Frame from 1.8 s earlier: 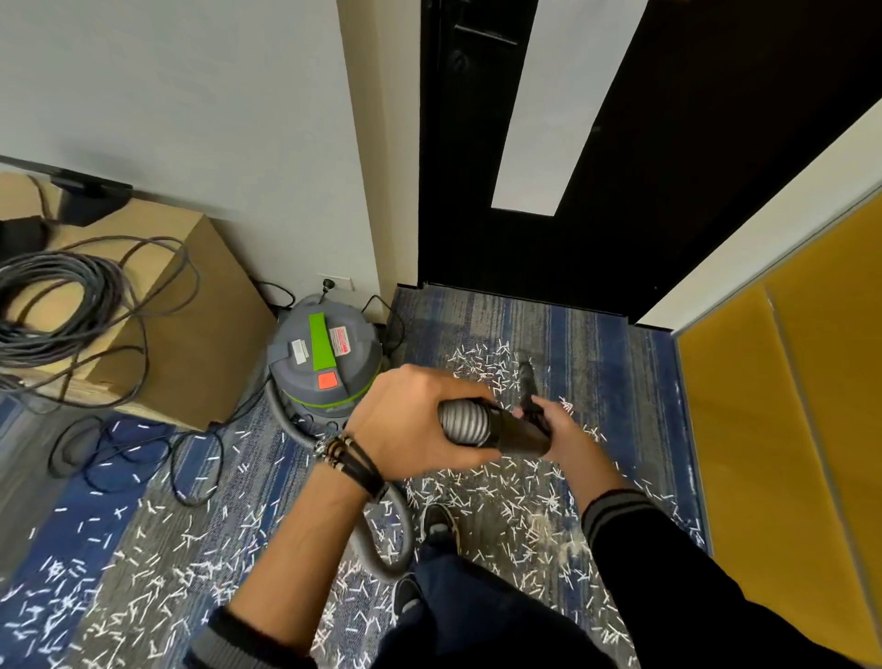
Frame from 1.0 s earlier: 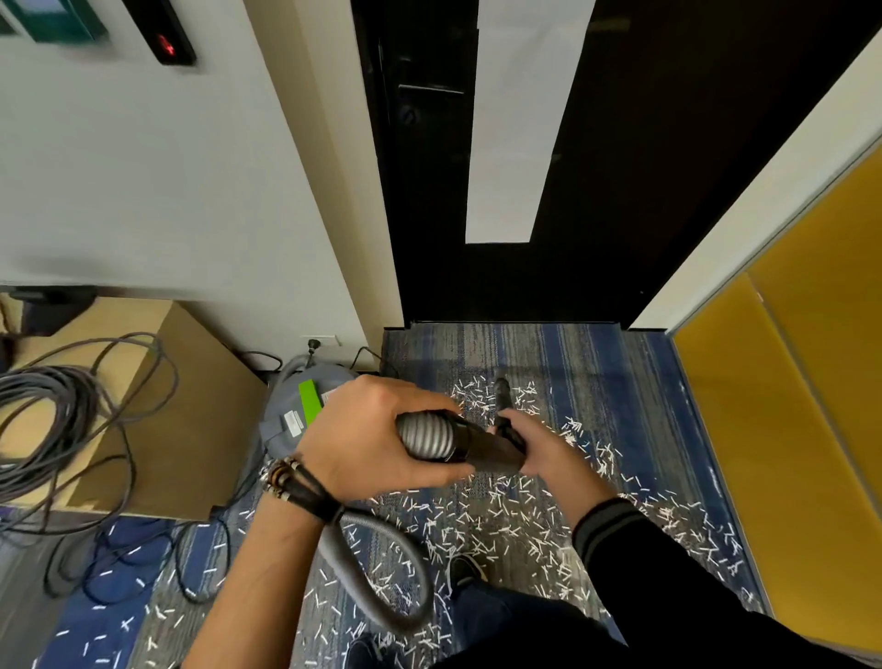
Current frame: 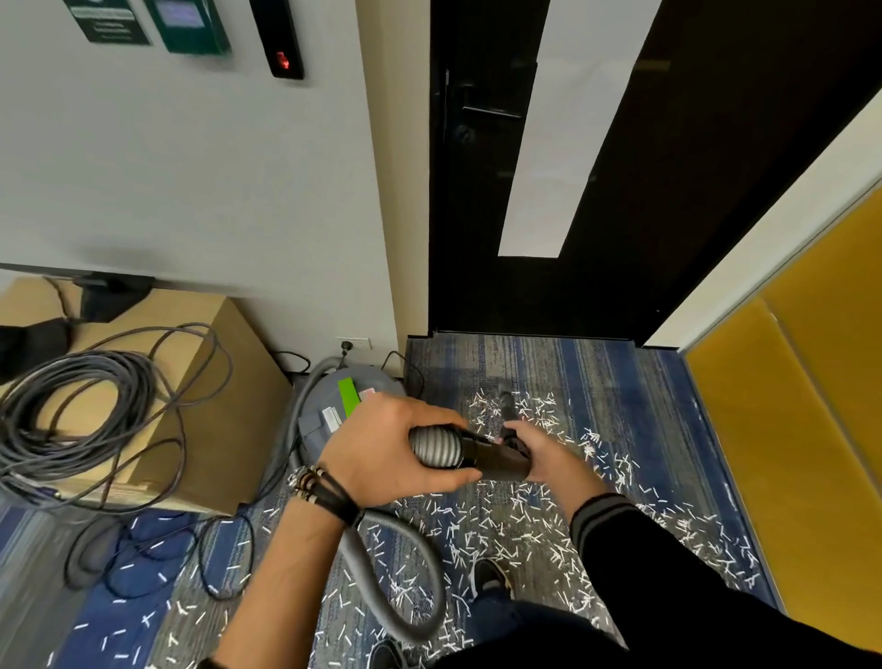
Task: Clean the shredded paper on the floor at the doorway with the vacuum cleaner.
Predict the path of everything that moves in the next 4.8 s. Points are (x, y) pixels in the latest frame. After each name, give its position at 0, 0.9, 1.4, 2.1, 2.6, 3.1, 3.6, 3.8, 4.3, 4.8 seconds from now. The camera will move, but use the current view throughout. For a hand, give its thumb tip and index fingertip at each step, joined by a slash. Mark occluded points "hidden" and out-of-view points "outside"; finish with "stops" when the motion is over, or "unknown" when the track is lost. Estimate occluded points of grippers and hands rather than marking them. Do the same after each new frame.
black vacuum wand with grey hose: (507, 455) (472, 515) (470, 523) (465, 524) (383, 568) (397, 584) (376, 644) outside outside outside
left hand: (483, 471)/(476, 439) (442, 561)/(437, 512) (412, 590)/(414, 523) (395, 594)/(398, 529) (273, 644)/(278, 574) outside/(272, 624) outside outside outside outside
right hand: (503, 429)/(501, 443) (475, 469)/(471, 486) (477, 469)/(474, 486) (472, 468)/(469, 486) (408, 512)/(405, 527) (421, 517)/(421, 536) (396, 553)/(388, 582) (448, 581)/(442, 607) (442, 603)/(437, 634) (439, 588)/(435, 616)

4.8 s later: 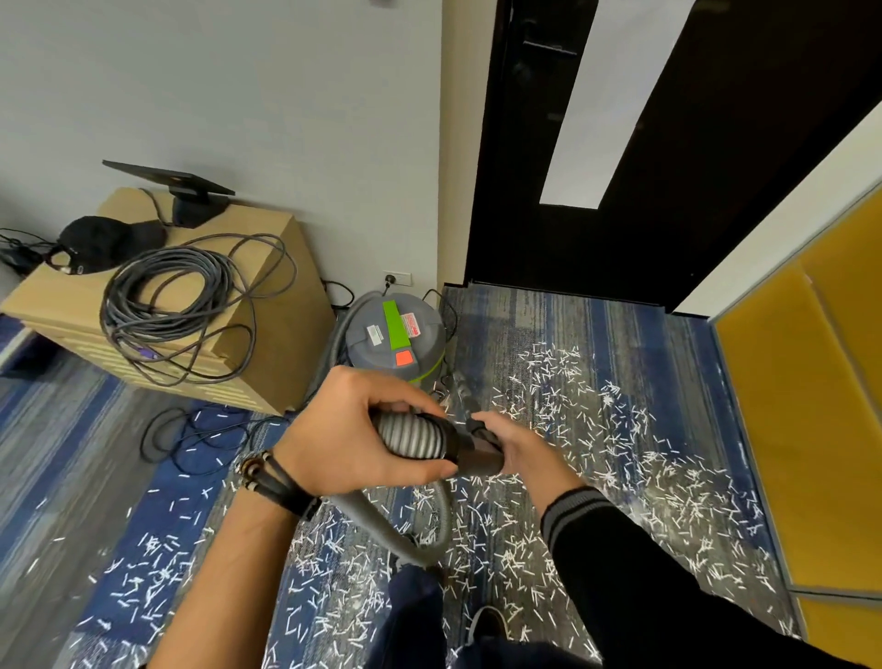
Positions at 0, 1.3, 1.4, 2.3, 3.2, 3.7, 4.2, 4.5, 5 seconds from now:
black vacuum wand with grey hose: (480, 450) (507, 538) (512, 558) (553, 611) (516, 646) outside outside outside outside
left hand: (452, 467)/(448, 416) (500, 618)/(492, 550) (510, 650)/(501, 577) outside outside outside outside outside outside
right hand: (471, 421)/(467, 436) (484, 480)/(487, 500) (486, 495)/(487, 515) (505, 531)/(505, 554) (483, 553)/(490, 567) (475, 578)/(487, 586) (438, 646)/(448, 653) outside outside

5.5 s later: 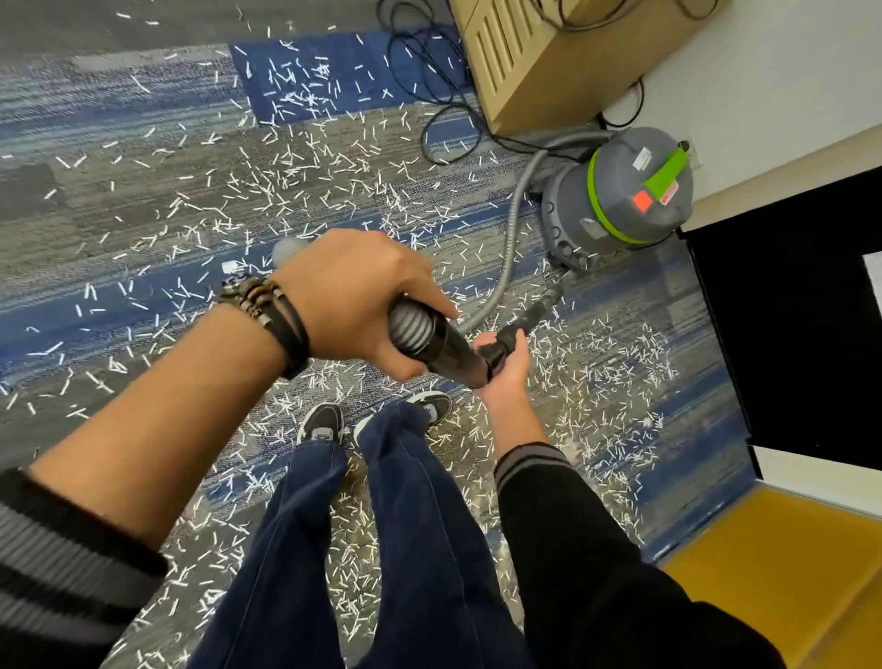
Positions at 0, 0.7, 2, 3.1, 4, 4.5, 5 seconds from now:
black vacuum wand with grey hose: (477, 367) (733, 392) outside outside outside outside outside
left hand: (427, 369)/(456, 327) (849, 366)/(857, 319) outside outside outside outside outside
right hand: (518, 329)/(490, 337) (702, 358)/(680, 365) (846, 352)/(851, 353) (851, 273)/(842, 273) (850, 319)/(837, 317) (877, 375)/(868, 374) (867, 369)/(856, 366)

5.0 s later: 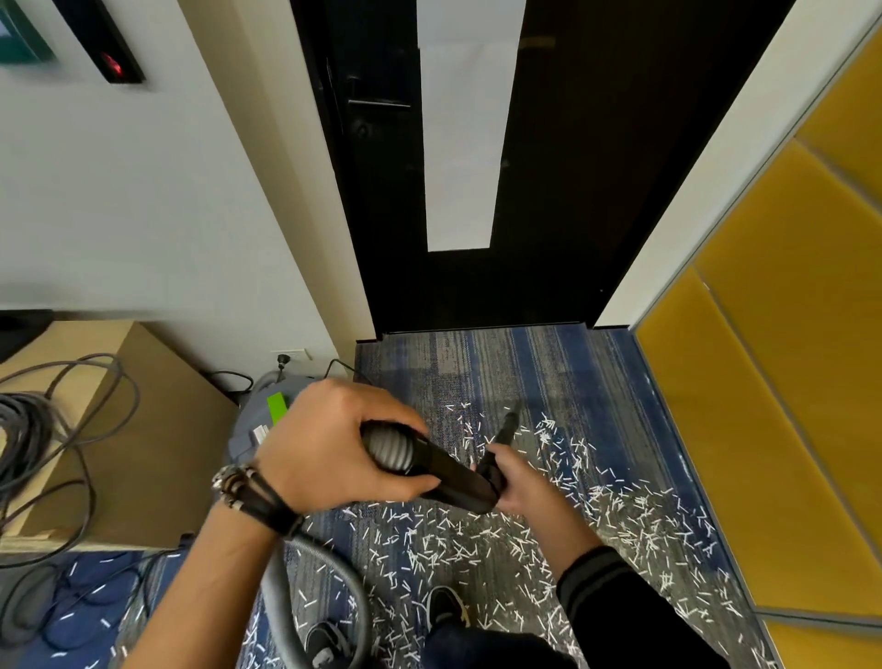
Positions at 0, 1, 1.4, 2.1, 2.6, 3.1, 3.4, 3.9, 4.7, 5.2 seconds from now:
black vacuum wand with grey hose: (475, 490) (467, 521) (378, 536) (362, 577) (346, 601) (371, 637) outside outside outside outside
left hand: (436, 481)/(430, 439) (406, 532)/(400, 489) (311, 572)/(309, 525) (257, 631)/(257, 572) outside/(235, 633) outside/(237, 667) outside outside outside outside
right hand: (482, 449)/(475, 463) (481, 468)/(477, 481) (396, 475)/(391, 492) (395, 503)/(388, 524) (378, 518)/(373, 538) (403, 541)/(400, 562) (355, 570)/(350, 589) (324, 610)/(316, 634) (337, 644)/(342, 656) (338, 662)/outside

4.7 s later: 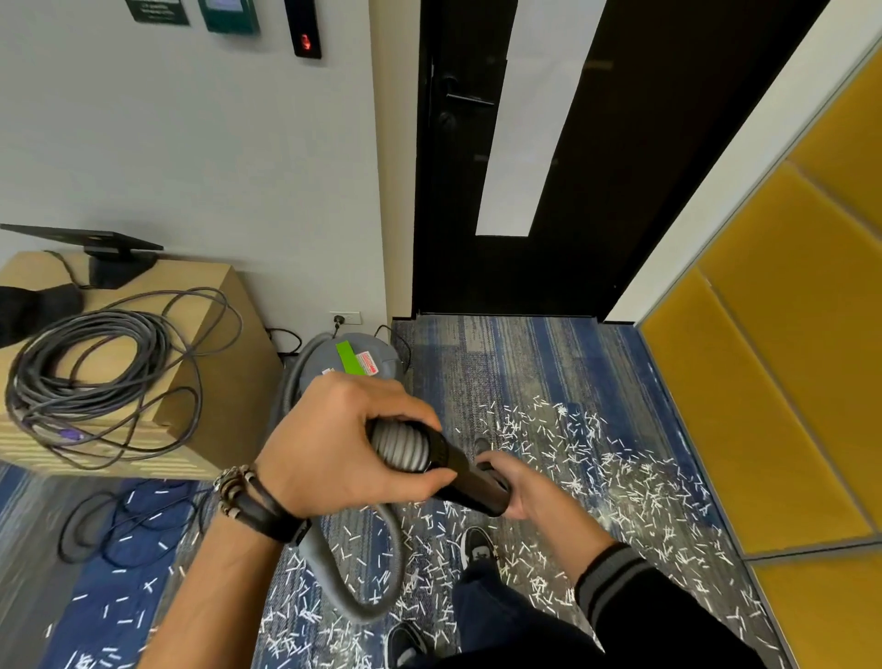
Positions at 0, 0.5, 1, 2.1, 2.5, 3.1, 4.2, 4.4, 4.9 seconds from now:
black vacuum wand with grey hose: (485, 491) (488, 509) (499, 512) (539, 441) (514, 460) (575, 442) (660, 452) (648, 417) (657, 445)
left hand: (451, 478)/(444, 438) (463, 492)/(460, 454) (495, 504)/(493, 464) (536, 408)/(525, 384) (510, 418)/(507, 389) (573, 428)/(568, 404) (689, 448)/(669, 415) (684, 423)/(667, 396) (684, 436)/(669, 408)
right hand: (472, 467)/(472, 480) (472, 481)/(469, 494) (481, 477)/(478, 493) (524, 424)/(522, 437) (493, 450)/(493, 461) (554, 420)/(554, 429) (611, 430)/(617, 436) (617, 390)/(597, 403) (620, 425)/(620, 434)

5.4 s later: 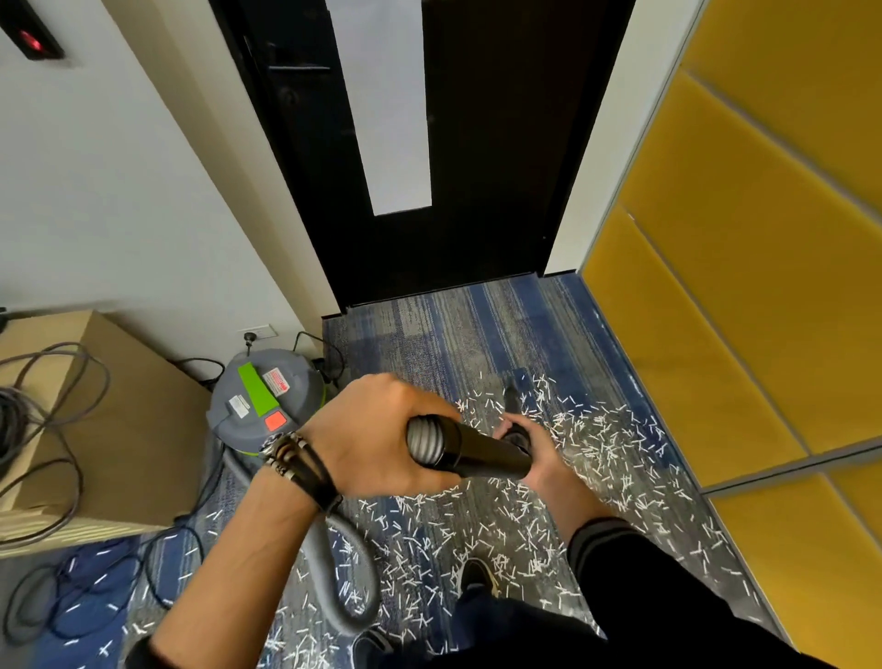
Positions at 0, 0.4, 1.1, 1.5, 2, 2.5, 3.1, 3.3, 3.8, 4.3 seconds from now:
black vacuum wand with grey hose: (509, 458) (536, 476) (567, 467) (521, 477) (435, 517) (436, 519) (424, 521) (420, 515) (443, 526) (428, 491)
left hand: (467, 474)/(466, 435) (501, 497)/(502, 455) (526, 487)/(539, 440) (477, 506)/(495, 450) (362, 562)/(393, 501) (343, 554)/(373, 488) (321, 566)/(346, 519) (311, 567)/(350, 499) (331, 567)/(365, 514) (319, 521)/(348, 468)
right hand: (499, 418)/(504, 424) (515, 446)/(520, 448) (550, 436)/(555, 443) (502, 441)/(506, 449) (442, 456)/(437, 472) (459, 461)/(448, 476) (434, 457)/(430, 474) (433, 456)/(434, 469) (449, 469)/(450, 475) (438, 437)/(442, 444)

